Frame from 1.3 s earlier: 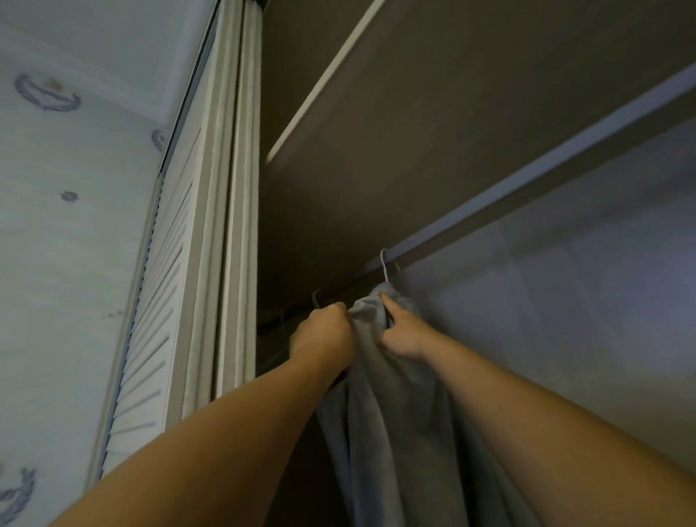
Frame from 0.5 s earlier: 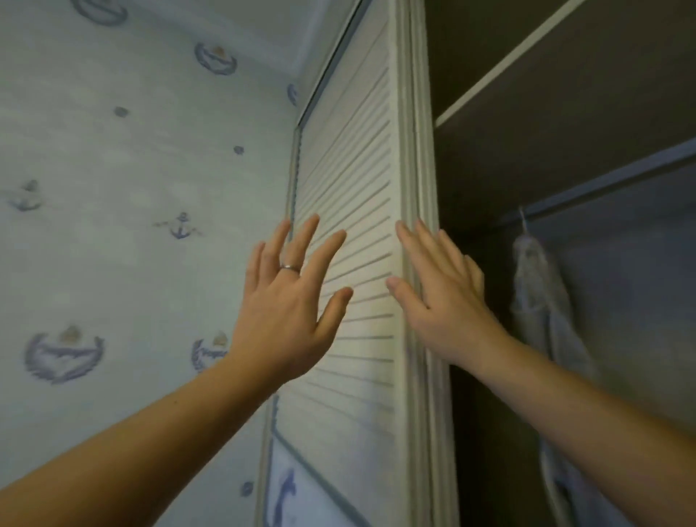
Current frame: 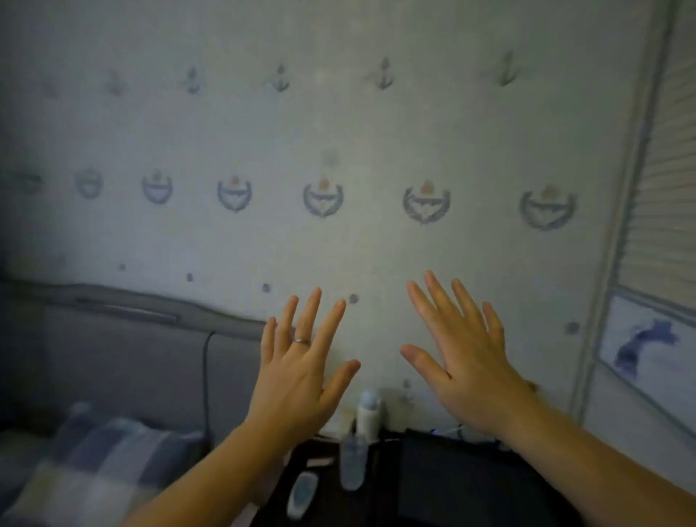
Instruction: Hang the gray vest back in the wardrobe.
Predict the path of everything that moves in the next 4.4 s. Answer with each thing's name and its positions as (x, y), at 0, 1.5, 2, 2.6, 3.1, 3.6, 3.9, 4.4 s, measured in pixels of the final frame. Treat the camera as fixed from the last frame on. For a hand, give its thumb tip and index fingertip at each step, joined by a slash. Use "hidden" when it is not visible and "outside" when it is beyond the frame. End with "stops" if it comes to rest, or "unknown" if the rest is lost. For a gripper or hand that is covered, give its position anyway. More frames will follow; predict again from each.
left hand: (356, 355)/(338, 299) outside outside outside outside outside outside outside
right hand: (409, 343)/(415, 280) outside outside outside outside outside outside (66, 486)/outside

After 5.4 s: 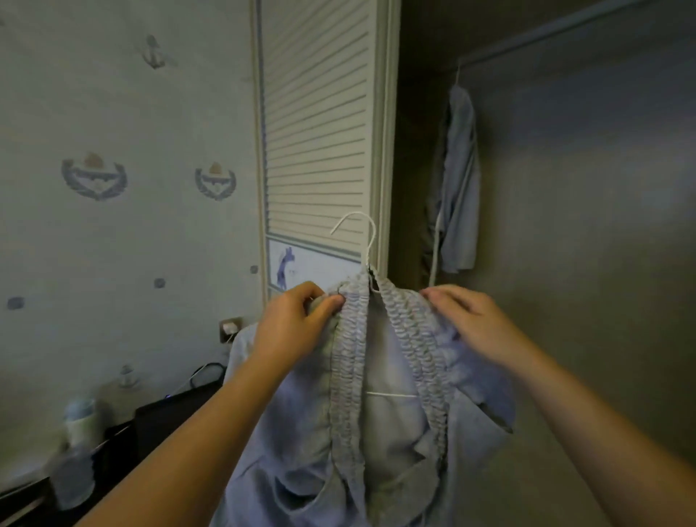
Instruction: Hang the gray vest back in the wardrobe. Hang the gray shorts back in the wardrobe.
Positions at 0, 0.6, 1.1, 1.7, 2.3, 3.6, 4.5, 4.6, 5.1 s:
light gray drawstring shorts on a wire hanger: (370, 418) (499, 360) (567, 280) (543, 172) (490, 175) (430, 184) hidden hidden hidden
left hand: (339, 295)/(324, 313) (445, 249)/(440, 255) (484, 190)/(488, 197) (510, 104)/(509, 107) (498, 99)/(492, 105) (425, 130)/(428, 111) (3, 244)/outside outside unknown
right hand: (425, 296)/(415, 303) (501, 258)/(514, 273) (530, 166)/(531, 173) (519, 69)/(529, 74) (501, 80)/(510, 92) (435, 97)/(446, 89) (55, 218)/(48, 160) outside unknown

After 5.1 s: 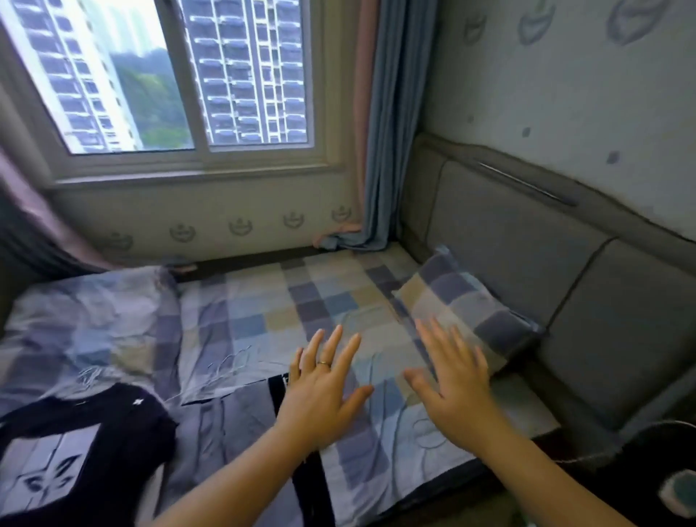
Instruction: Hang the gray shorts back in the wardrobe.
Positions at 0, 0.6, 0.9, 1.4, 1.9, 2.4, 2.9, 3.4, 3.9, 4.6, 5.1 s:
gray jeans on a wire hanger: (223, 446) (223, 446) (223, 446) (223, 446) (231, 449) (224, 414) (238, 335) (220, 290) (237, 390) hidden hidden
left hand: (370, 382)/(356, 330) (261, 358)/(238, 353) (221, 368)/(205, 364) (201, 391)/(191, 387) (193, 389)/(189, 387) (196, 349)/(198, 352) (203, 280)/(204, 284) (206, 236)/(212, 238) (280, 246)/(286, 252) unknown
right hand: (413, 367)/(415, 318) (312, 336)/(309, 321) (274, 349)/(274, 333) (247, 378)/(252, 364) (248, 377)/(250, 373) (267, 341)/(267, 344) (295, 275)/(290, 278) (309, 252)/(306, 254) (389, 324)/(378, 324) unknown

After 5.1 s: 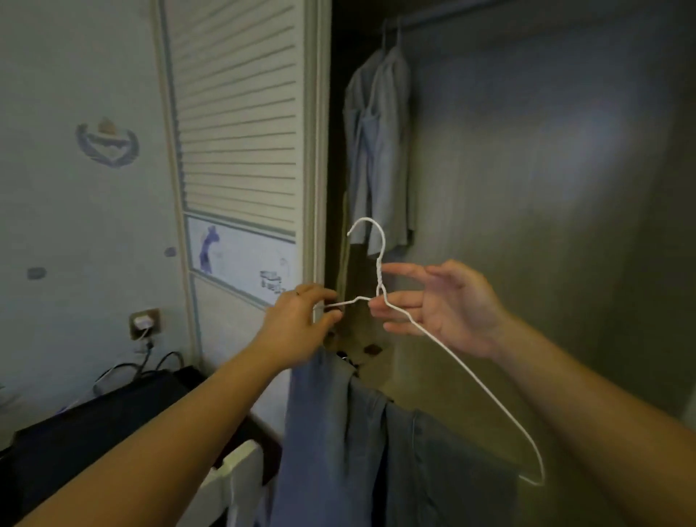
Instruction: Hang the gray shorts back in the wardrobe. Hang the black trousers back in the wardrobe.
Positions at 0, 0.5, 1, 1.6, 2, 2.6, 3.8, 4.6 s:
gray jeans on a wire hanger: (386, 462) (450, 342) (426, 242) (436, 143) (420, 145) (405, 140) (377, 134) hidden
left hand: (342, 306)/(339, 296) (395, 202)/(408, 228) (404, 137)/(414, 151) (419, 52)/(424, 52) unknown
right hand: (420, 272)/(381, 270) (481, 167)/(459, 171) (485, 79)/(472, 88) outside (461, 22)/(443, 33) (405, 74)/(414, 53) (296, 101)/(305, 61) unknown

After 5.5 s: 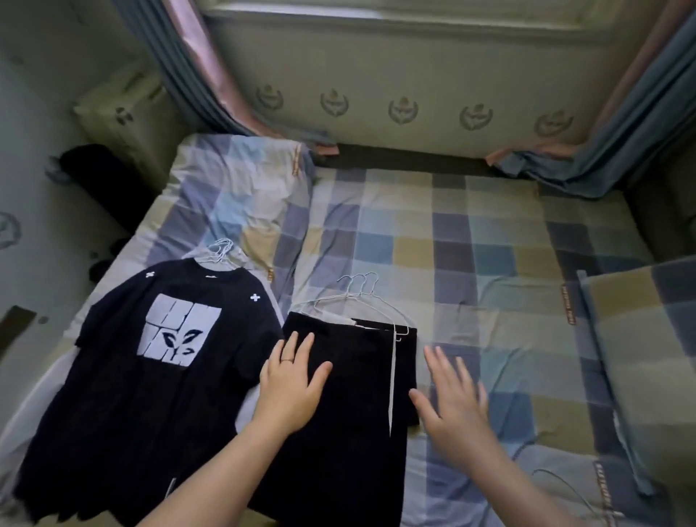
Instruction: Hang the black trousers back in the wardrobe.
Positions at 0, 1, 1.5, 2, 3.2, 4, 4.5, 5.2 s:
black trousers on a wire hanger: (337, 418) (334, 383) (325, 384) (306, 423) hidden hidden hidden hidden
left hand: (325, 359)/(309, 330) (307, 305)/(305, 298) (300, 283)/(299, 287) (293, 297)/(293, 301) unknown
right hand: (415, 387)/(426, 343) (374, 320)/(378, 305) (398, 309)/(399, 316) (442, 388)/(437, 392) unknown

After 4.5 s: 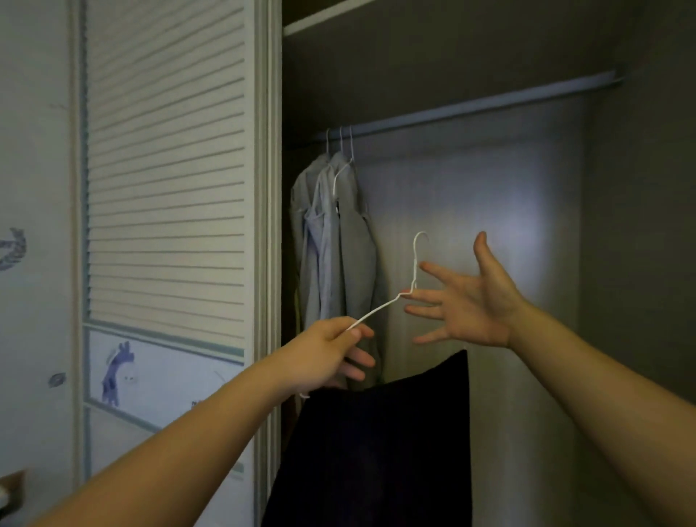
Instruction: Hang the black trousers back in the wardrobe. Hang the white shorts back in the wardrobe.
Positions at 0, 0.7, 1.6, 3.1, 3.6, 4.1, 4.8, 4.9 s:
black trousers on a wire hanger: (381, 451) (390, 271) (389, 237) (352, 252) hidden hidden hidden hidden
left hand: (356, 324)/(373, 335) (367, 180)/(371, 190) (376, 171)/(379, 164) (326, 187)/(330, 153) outside unknown
right hand: (479, 233)/(418, 265) (442, 115)/(399, 145) (415, 127)/(409, 131) (347, 160)/(351, 145) (61, 292)/(55, 218) unknown

